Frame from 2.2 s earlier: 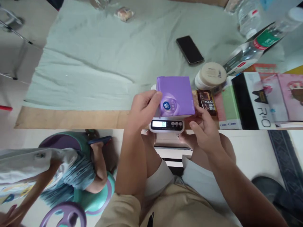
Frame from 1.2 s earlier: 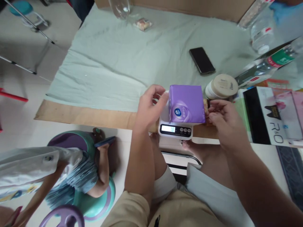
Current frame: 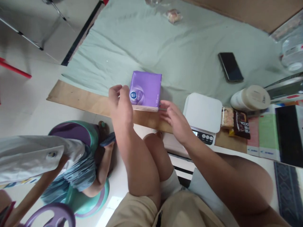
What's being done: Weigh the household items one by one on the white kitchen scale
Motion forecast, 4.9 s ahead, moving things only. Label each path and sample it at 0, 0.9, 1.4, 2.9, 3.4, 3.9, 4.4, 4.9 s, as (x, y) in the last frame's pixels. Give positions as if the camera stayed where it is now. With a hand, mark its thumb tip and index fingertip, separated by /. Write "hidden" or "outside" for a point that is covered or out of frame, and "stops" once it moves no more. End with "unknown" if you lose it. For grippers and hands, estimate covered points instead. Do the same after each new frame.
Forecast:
purple tissue pack: (145, 90) (141, 82) (138, 84) stops
pink cartoon box: outside outside outside outside outside outside (234, 105) (227, 104)
right hand: (165, 106)/(157, 102) (297, 174)/(263, 152) outside outside outside unknown

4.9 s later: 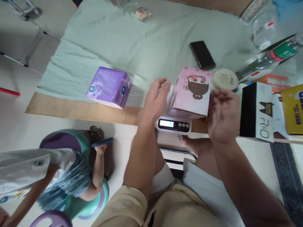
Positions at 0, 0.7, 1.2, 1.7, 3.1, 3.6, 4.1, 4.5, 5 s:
pink cartoon box: (191, 93) (191, 93) (191, 93) (189, 85) (118, 84) (115, 79) stops
black and white R&O toothpaste box: (257, 111) (257, 111) (257, 111) (257, 111) (257, 111) (257, 111) (264, 109) outside (190, 90)
left hand: (168, 81)/(169, 83) (163, 81)/(166, 80) (163, 82)/(168, 81) (180, 97)/(184, 75) unknown
right hand: (214, 105)/(218, 95) (225, 100)/(219, 91) (223, 102)/(217, 93) (197, 115)/(202, 86) (121, 99)/(132, 81) (208, 137)/(198, 129) (263, 138)/(272, 122) (267, 147)/(288, 133) (180, 122)/(192, 97)

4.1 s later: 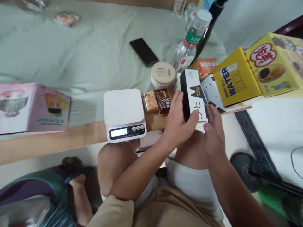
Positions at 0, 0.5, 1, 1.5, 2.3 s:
black and white R&O toothpaste box: (194, 96) (215, 91) (106, 102) (99, 106) (118, 104)
left hand: (198, 110)/(185, 91) (212, 132)/(213, 90) (81, 102)/(97, 90) (42, 93)/(76, 95) (114, 104)/(114, 96)
right hand: (201, 123)/(207, 105) (200, 132)/(213, 113) (120, 135)/(122, 105) (123, 96)/(111, 71) (124, 103)/(128, 94)

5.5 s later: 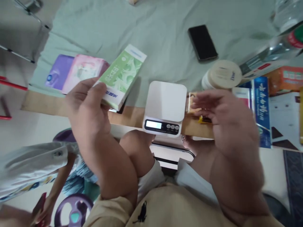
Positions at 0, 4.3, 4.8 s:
green and white toothpaste box: (121, 76) (117, 88) (115, 85)
right hand: (194, 105)/(183, 99) (112, 120)/(117, 89) (109, 117)/(116, 87)

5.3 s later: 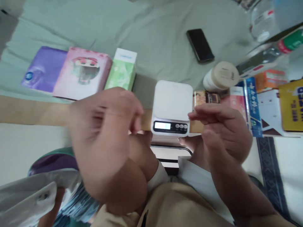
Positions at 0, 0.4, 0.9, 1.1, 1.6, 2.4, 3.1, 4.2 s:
pink and white toothpaste box: (236, 101) (236, 101) (238, 105) (236, 105) (236, 114) (254, 103) (182, 92) (186, 90)
left hand: (156, 94)/(158, 128) (264, 139)/(255, 144) (243, 135)/(250, 117) (241, 135)/(248, 119) (233, 137)/(248, 129) (258, 137)/(254, 109) unknown
right hand: (191, 130)/(198, 109) (265, 132)/(270, 127) (276, 135)/(283, 130) (280, 136)/(286, 131) (271, 137)/(277, 131) (263, 138)/(269, 114) (184, 120)/(188, 96) (186, 101)/(188, 87)

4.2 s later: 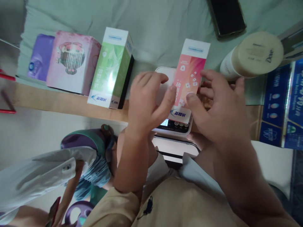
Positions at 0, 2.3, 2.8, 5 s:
pink and white toothpaste box: (189, 79) (136, 78) stops
blue Yunnan Baiyao toothpaste box: (285, 104) (285, 104) (285, 104) (214, 47)
left hand: (180, 84)/(172, 87) (36, 116)/(91, 123) (268, 117)/(240, 135) (231, 123)/(236, 59)
right hand: (185, 94)/(192, 76) (142, 112)/(142, 89) (295, 90)/(282, 69) (208, 115)/(226, 63)

